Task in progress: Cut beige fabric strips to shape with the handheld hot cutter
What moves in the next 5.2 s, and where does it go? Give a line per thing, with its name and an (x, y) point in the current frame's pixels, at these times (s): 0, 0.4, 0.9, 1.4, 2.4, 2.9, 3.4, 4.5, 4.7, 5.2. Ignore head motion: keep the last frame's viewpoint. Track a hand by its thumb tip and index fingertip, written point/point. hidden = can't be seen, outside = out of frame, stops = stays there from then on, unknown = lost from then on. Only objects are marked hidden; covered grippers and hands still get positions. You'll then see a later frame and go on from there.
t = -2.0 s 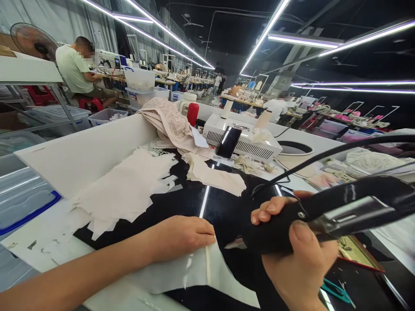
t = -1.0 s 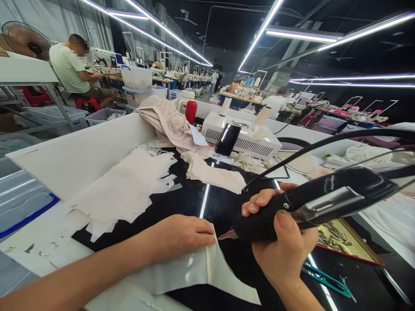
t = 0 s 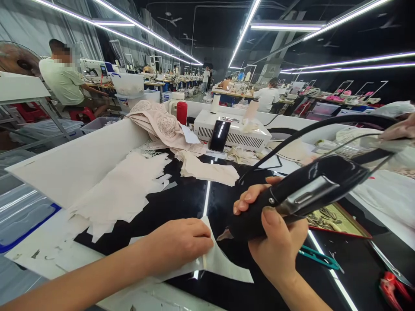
black handheld hot cutter: (300, 194) (288, 195) (302, 205) (375, 238) (363, 233) (339, 227) (327, 221) hidden hidden hidden
beige fabric piece: (198, 257) (197, 258) (197, 259) (186, 245) (181, 244) (178, 243) (179, 241) (195, 248) (178, 253) (183, 224)
left hand: (204, 245)/(207, 251) (203, 244)/(210, 250) (204, 248)/(211, 251) (213, 255)/(225, 259) (213, 267)/(224, 270) (210, 264)/(221, 269) (211, 265)/(221, 268) (210, 224)/(211, 232) (211, 203)/(213, 207) (197, 174)/(198, 169)
right hand: (261, 201)/(268, 183) (252, 203)/(260, 183) (260, 210)/(268, 191) (313, 237)/(317, 209) (296, 236)/(299, 209) (284, 230)/(289, 205) (273, 222)/(278, 197) (227, 264)/(227, 270) (196, 256)/(195, 241) (197, 196)/(203, 200)

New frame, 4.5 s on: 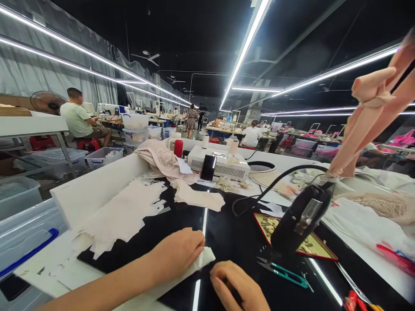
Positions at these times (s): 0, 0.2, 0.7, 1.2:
beige fabric piece: (185, 270) (169, 267) (175, 244) (199, 199)
left hand: (198, 246)/(199, 254) (199, 223)/(200, 227) (189, 198)/(190, 195) (186, 181)/(187, 181)
right hand: (211, 280)/(210, 288) (184, 268)/(184, 258) (187, 217)/(193, 222) (211, 195)/(212, 195)

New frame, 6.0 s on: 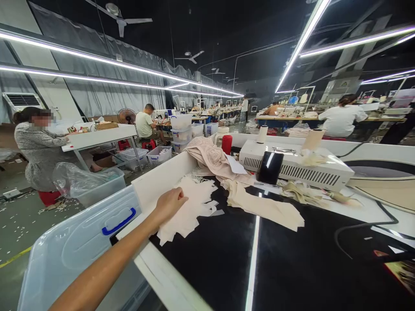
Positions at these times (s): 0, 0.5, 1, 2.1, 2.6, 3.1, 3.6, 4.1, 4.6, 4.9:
beige fabric piece: (185, 203) (189, 201) (216, 282) (242, 307) (237, 309) (238, 303) (247, 271) stops
left hand: (184, 198)/(181, 202) (189, 196)/(183, 199) (209, 255)/(202, 247) (254, 278)/(243, 285) (254, 268)/(239, 278) (255, 262)/(242, 271) outside/(266, 297) outside/(270, 299) outside/(264, 305) outside/(263, 307)

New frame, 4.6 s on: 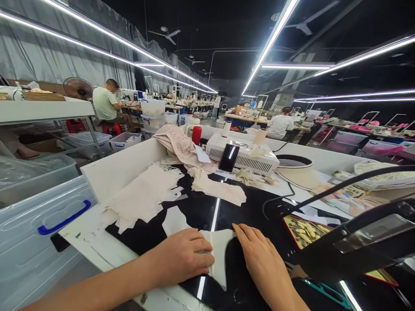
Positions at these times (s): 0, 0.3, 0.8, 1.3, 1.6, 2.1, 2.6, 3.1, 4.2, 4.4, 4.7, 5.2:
black handheld hot cutter: (363, 240) (363, 240) (363, 240) (359, 232) (357, 228) (336, 275) (308, 254) (307, 256) (295, 262) (295, 261) (293, 261) (296, 260)
left hand: (211, 271)/(211, 264) (209, 274)/(210, 266) (211, 274)/(213, 268) (211, 276)/(213, 272) (213, 278)/(214, 280) (220, 277)/(219, 286) (219, 280)/(220, 289) (226, 277)/(224, 284) (220, 281)/(225, 282) (220, 289)/(224, 283) stops
right hand: (253, 242)/(233, 226) (250, 236)/(238, 236) unknown

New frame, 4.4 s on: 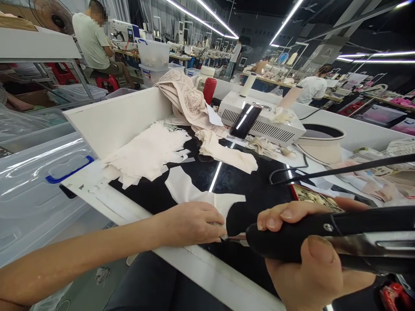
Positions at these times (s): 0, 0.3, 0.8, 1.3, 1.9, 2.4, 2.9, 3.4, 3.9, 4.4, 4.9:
black handheld hot cutter: (345, 240) (344, 240) (348, 238) (368, 232) (370, 227) (365, 226) outside outside (414, 214) outside (413, 214)
beige fabric piece: (204, 199) (204, 198) (204, 199) (203, 198) (203, 198) (203, 198) (201, 211) (192, 210) (190, 208) stops
left hand: (221, 240)/(225, 236) (220, 239)/(223, 236) (220, 239)/(223, 236) (220, 237)/(225, 236) (221, 237)/(225, 236) (221, 238)/(226, 235) (217, 266)/(222, 258) (240, 238)/(246, 234) (235, 237)/(241, 229) stops
right hand: (301, 222)/(338, 202) (303, 223)/(341, 203) (302, 225)/(338, 202) (308, 217)/(345, 197) (294, 214)/(330, 195) (292, 213)/(324, 197) (352, 204)/(389, 188) (337, 201)/(377, 191) (335, 203)/(368, 190) (337, 202)/(371, 190) (332, 201)/(364, 190)

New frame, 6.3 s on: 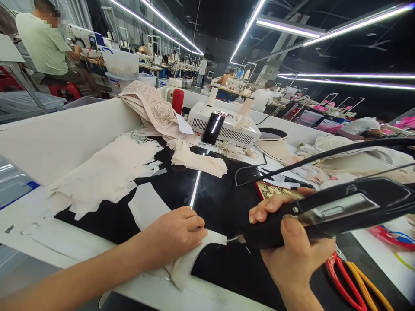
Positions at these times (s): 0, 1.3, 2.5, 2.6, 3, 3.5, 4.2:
black handheld hot cutter: (327, 212) (323, 210) (315, 216) (314, 214) (325, 220) (338, 232) (357, 262)
beige fabric piece: (174, 232) (174, 232) (173, 232) (173, 232) (173, 233) (174, 225) (174, 219)
left hand: (202, 236)/(207, 236) (202, 237)/(206, 236) (203, 235)/(209, 235) (202, 235)/(209, 235) (201, 236)/(208, 235) (182, 238)/(207, 233) (185, 239)/(200, 243)
right hand: (281, 208)/(302, 192) (278, 205)/(297, 188) (271, 213)/(289, 194) (268, 212)/(288, 193) (280, 214)/(301, 196) (277, 223)/(303, 204) (285, 247)/(316, 224)

